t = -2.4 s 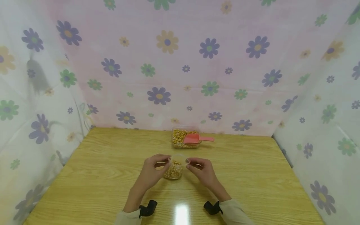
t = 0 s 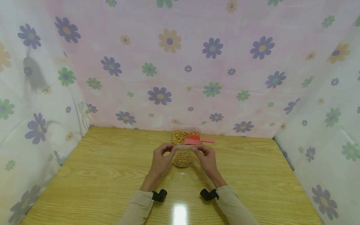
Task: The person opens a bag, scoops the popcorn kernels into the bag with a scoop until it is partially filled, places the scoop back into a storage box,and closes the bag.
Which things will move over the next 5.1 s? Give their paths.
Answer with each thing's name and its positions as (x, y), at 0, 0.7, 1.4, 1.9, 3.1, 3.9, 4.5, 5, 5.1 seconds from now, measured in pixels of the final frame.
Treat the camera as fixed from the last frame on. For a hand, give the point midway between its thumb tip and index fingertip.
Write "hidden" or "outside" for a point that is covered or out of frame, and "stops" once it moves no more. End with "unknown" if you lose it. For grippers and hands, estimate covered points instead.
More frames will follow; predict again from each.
left hand: (173, 148) (175, 149) (176, 151) (177, 151) (180, 153) (181, 154) (182, 154) (179, 152) (178, 152)
right hand: (189, 148) (189, 149) (189, 151) (188, 152) (186, 153) (185, 153) (183, 154) (186, 153) (187, 153)

